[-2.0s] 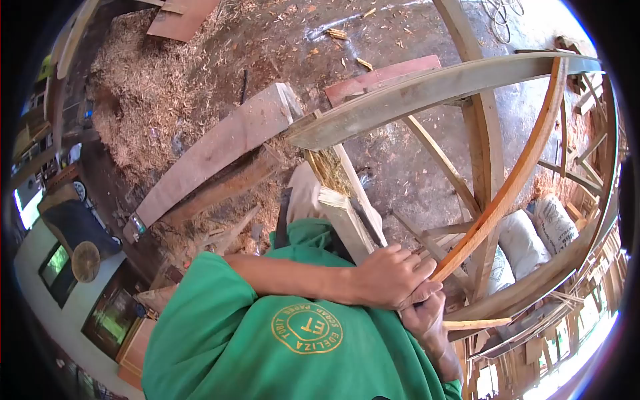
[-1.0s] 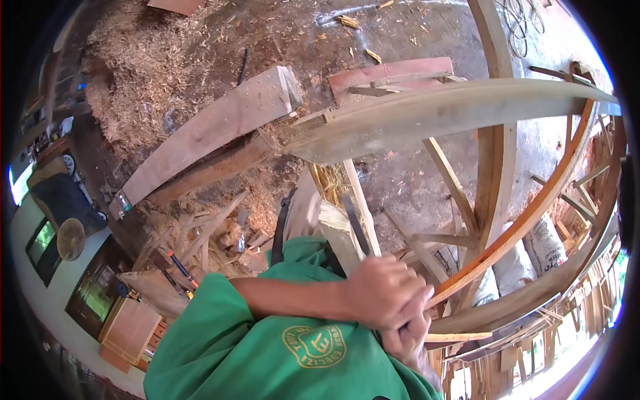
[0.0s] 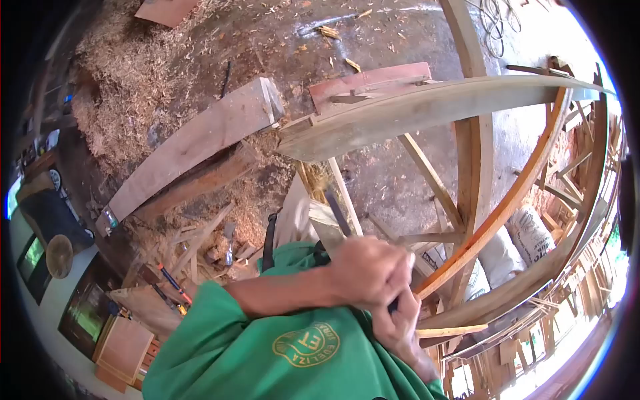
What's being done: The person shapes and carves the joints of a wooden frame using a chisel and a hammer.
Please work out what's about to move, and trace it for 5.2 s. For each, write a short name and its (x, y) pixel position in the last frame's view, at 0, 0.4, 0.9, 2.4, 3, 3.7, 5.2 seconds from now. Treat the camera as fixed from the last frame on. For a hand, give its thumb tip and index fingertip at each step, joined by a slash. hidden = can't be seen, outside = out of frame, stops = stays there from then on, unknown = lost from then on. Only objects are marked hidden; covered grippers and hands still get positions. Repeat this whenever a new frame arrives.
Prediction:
blue-handled chisel: (348, 234) (353, 243) (353, 245) (343, 221) (343, 227) (360, 249) (360, 244)
left hand: (410, 273)/(401, 275) (406, 264)/(392, 269) (405, 274)/(392, 277) (404, 254)/(388, 263) (401, 244)/(386, 253) (346, 236)/(338, 236) (422, 272)/(412, 270)
right hand: (380, 295)/(390, 275) (371, 292)/(378, 275) (374, 297)/(383, 283) (369, 285)/(375, 279) (366, 283)/(370, 271) (389, 275)/(374, 253) (389, 288)/(393, 278)

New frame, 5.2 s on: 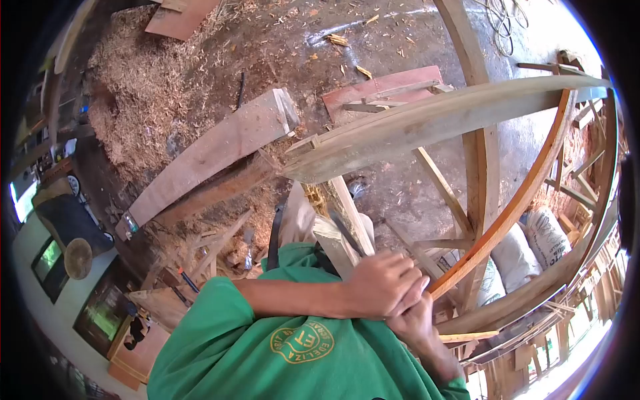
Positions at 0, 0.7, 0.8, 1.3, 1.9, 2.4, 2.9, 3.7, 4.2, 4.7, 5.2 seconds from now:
blue-handled chisel: (362, 254) (351, 245) (358, 252) (416, 268) (367, 248) (383, 257) (371, 253) (377, 254) (411, 258) (415, 272) (375, 280)
left hand: (420, 282)/(410, 279) (408, 273)/(405, 269) (410, 280)/(408, 276) (310, 198)/(322, 188) (231, 220)/(232, 210) (387, 303)/(393, 284) (441, 281)/(441, 241) (434, 287)/(439, 253) (299, 245)/(292, 243) (306, 199)/(301, 208) (336, 314)/(369, 304)
right hand: (389, 296)/(393, 286) (379, 287)/(380, 283) (378, 286)/(379, 281) (422, 299)/(440, 276) (387, 279)/(391, 254) (410, 286)/(411, 263) (408, 300)/(408, 282) (401, 294)/(404, 281) (421, 283)/(428, 258) (422, 299)/(433, 277) (413, 316)/(427, 275)

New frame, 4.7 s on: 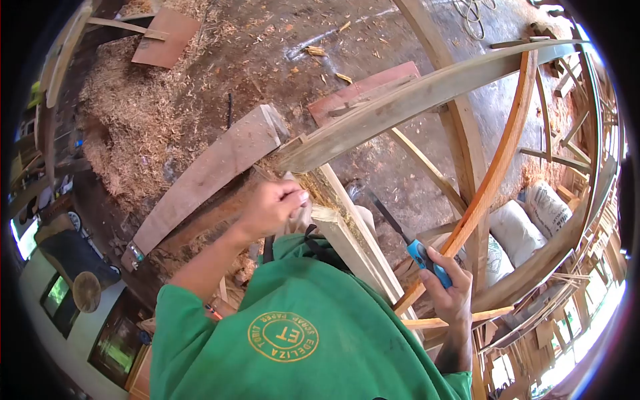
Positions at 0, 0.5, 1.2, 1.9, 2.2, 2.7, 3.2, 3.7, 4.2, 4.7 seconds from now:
blue-handled chisel: (413, 246) (371, 249) (220, 374) outside (184, 393) outside (353, 199) (371, 168) (382, 184) (360, 160)
orange and black claw hammer: (213, 314) (213, 314) (213, 314) (223, 300) (245, 312) (472, 326) (460, 316) (489, 299) (507, 319) (589, 296)
left hand: (301, 192)/(298, 202) (341, 288)/(367, 266) (216, 368)/(210, 370) (236, 399)/(236, 398) (182, 398)/(180, 393) outside (425, 228)/(399, 233) (420, 192)/(384, 198) (429, 210)/(406, 215) (408, 182)/(388, 191)
right hand: (425, 271)/(431, 249) (415, 280)/(421, 239) (237, 323)/(224, 317) (226, 306)/(217, 303) (253, 318)/(258, 316) (459, 319)/(458, 316) (449, 310)/(445, 310) (479, 294)/(485, 283) (492, 311)/(537, 269) (556, 296)/(610, 230)

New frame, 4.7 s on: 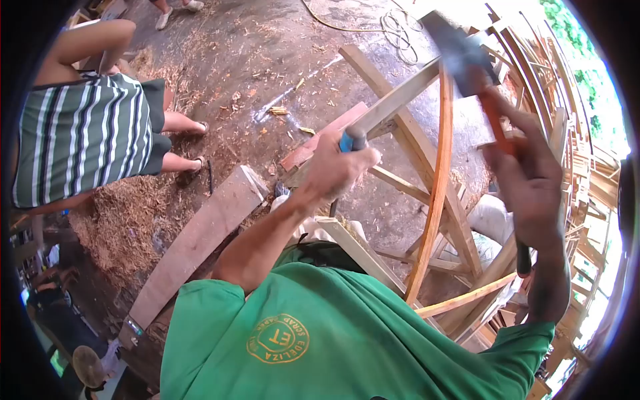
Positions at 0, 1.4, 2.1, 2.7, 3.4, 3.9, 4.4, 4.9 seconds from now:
blue-handled chisel: (346, 152) (365, 189) (383, 181) (411, 146) (414, 157) (416, 161) (410, 146) (411, 158)
orange and black claw hammer: (497, 130) (452, 174) (464, 220) (468, 212) (488, 177) (494, 158) (472, 173) (463, 172)
left hand: (379, 158)/(368, 166) (388, 182)/(376, 189) (406, 186)/(392, 180) (426, 155)/(410, 162) (423, 159)/(408, 165) (419, 165)/(410, 167) (420, 151)/(405, 156) (417, 167)/(407, 169)
right hand: (487, 153)/(486, 100) (438, 187)/(421, 151) (449, 216)/(453, 190) (453, 225)/(450, 215) (479, 192)/(487, 172) (476, 184)/(477, 158) (468, 190)/(475, 162) (463, 189)/(462, 154)

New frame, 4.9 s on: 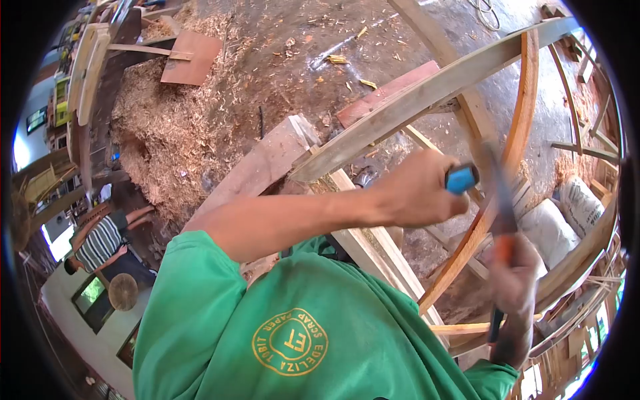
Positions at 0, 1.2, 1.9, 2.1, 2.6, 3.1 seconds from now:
blue-handled chisel: (451, 181) (448, 216) (419, 175) (423, 173) (429, 174) (437, 207)
orange and black claw hammer: (504, 245) (532, 282) (530, 261) (543, 260) (595, 236) (529, 276)
left hand: (455, 197)/(440, 195) (446, 231)/(436, 223) (441, 194)/(414, 196) (440, 191)/(415, 196) (440, 193)/(428, 196) (439, 223)/(428, 217)
right hand: (506, 244)/(524, 194) (505, 281)/(530, 244) (508, 271)/(533, 238) (524, 268)/(557, 229) (536, 245)/(554, 177) (501, 287)/(526, 228)

